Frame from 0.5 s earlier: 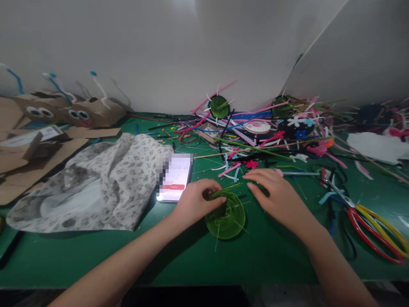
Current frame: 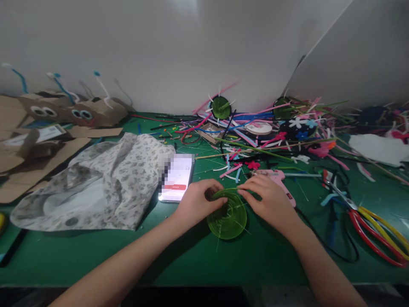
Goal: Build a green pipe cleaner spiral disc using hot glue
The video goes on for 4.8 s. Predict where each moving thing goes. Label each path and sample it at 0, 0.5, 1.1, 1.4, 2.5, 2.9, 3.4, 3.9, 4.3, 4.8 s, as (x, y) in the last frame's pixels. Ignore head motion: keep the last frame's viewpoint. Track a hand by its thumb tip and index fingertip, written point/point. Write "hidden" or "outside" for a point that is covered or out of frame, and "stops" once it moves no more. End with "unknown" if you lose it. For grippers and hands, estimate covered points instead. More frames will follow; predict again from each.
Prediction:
pink hot glue gun: (273, 177) (273, 177) (273, 177) (270, 178) (258, 183) stops
right hand: (241, 190)/(238, 191) (244, 189)/(243, 192) (245, 187)/(244, 188) (259, 183)/(271, 180) (256, 191)/(270, 193) stops

